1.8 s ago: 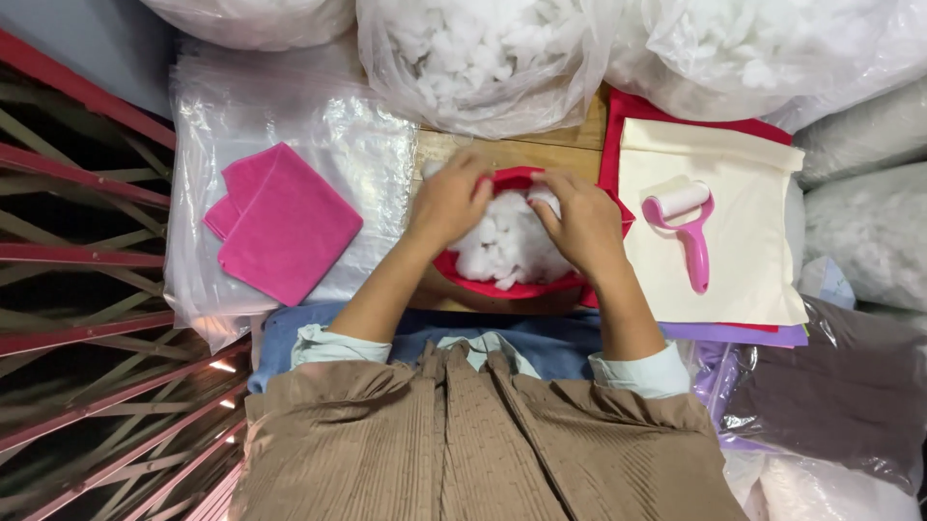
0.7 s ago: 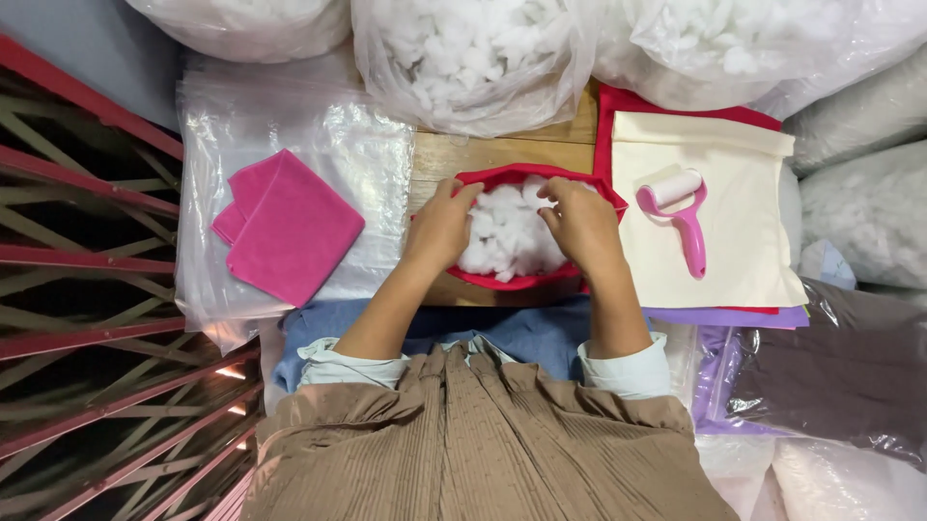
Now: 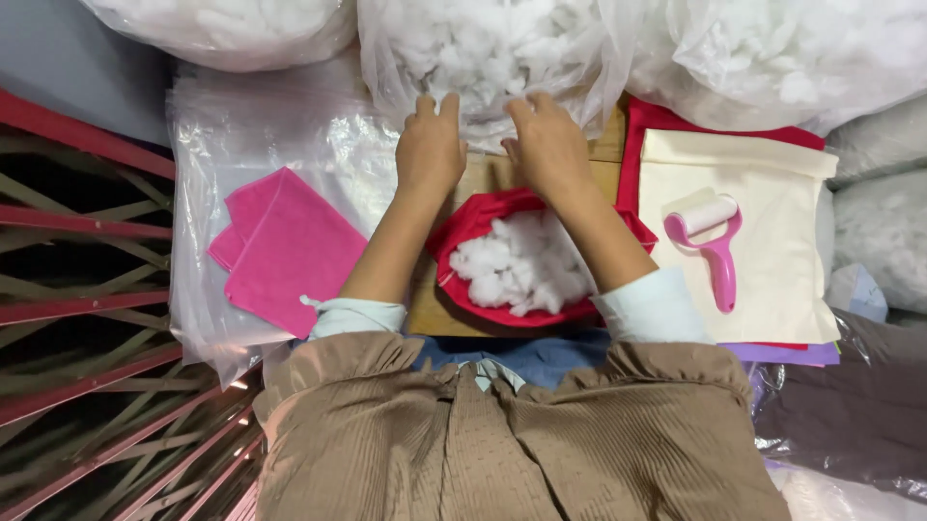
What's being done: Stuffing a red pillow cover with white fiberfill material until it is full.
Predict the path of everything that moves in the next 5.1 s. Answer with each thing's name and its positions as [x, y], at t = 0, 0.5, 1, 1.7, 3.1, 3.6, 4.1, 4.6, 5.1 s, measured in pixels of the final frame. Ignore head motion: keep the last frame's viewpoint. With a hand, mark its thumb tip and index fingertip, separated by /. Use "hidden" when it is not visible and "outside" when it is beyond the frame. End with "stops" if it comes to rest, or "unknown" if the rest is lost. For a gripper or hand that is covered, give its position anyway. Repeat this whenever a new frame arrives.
handful of white fiberfill: hidden [469, 62] [537, 181] [544, 249] hidden hidden hidden hidden hidden
handful of white fiberfill: hidden hidden hidden hidden hidden hidden [520, 108] [534, 247] hidden
left hand: [460, 143]/[451, 108] [461, 78]/[463, 83] [521, 201]/[518, 195] [519, 247]/[523, 243] [505, 251]/[523, 225] [508, 156]/[509, 116] [498, 103]/[504, 98] [509, 268]/[513, 228] [502, 288]/[509, 242]
right hand: [508, 144]/[513, 110] [487, 76]/[482, 77] [560, 219]/[557, 205] [564, 260]/[561, 244] [551, 285]/[551, 236] [558, 163]/[565, 127] [527, 120]/[536, 112] [566, 254]/[557, 229] [534, 286]/[532, 245]

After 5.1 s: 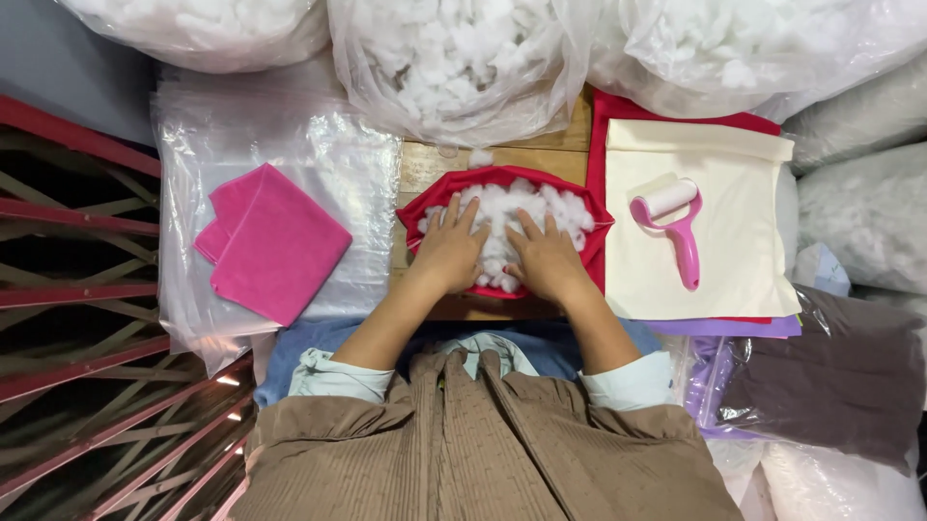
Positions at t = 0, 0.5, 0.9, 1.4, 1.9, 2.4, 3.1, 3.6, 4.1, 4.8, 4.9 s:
handful of white fiberfill: hidden hidden [443, 74] [508, 194] [503, 226] hidden hidden hidden hidden hidden hidden
left hand: [480, 272]/[485, 228] [439, 117]/[432, 82] [425, 84]/[425, 81] [481, 211]/[489, 199] [491, 245]/[504, 214] [495, 228]/[493, 207] [495, 217]/[489, 201] [477, 235]/[493, 220] [477, 246]/[488, 223] [504, 216]/[492, 186] [520, 226]/[511, 199]
right hand: [510, 269]/[507, 230] [462, 103]/[442, 77] [457, 72]/[455, 70] [539, 211]/[537, 197] [512, 248]/[505, 227] [525, 248]/[531, 190] [518, 246]/[524, 182] [569, 217]/[558, 206] [534, 224]/[529, 209] [552, 190]/[544, 178] [561, 195]/[552, 180]

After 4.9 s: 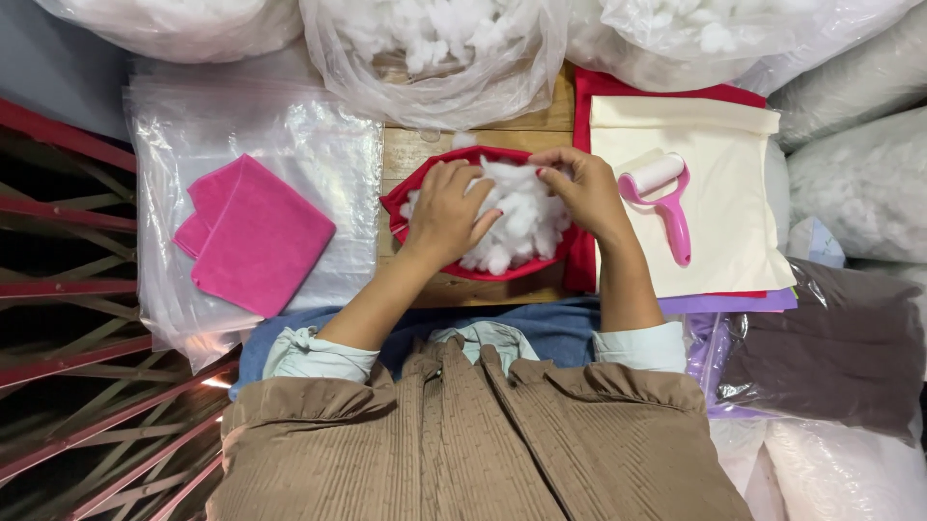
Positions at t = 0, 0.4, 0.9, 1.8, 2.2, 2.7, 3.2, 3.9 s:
left hand: [502, 210]/[491, 182] [501, 236]/[495, 236] [451, 199]/[460, 187] [466, 210]/[461, 206] [492, 209]/[474, 197] [441, 185]/[439, 183] [403, 186]/[403, 169] [449, 220]/[441, 203]
right hand: [540, 175]/[531, 161] [547, 176]/[541, 171] [506, 176]/[508, 174] [508, 206]/[503, 196] [532, 235]/[525, 226] [558, 204]/[547, 171] [498, 220]/[499, 173] [471, 215]/[461, 192]

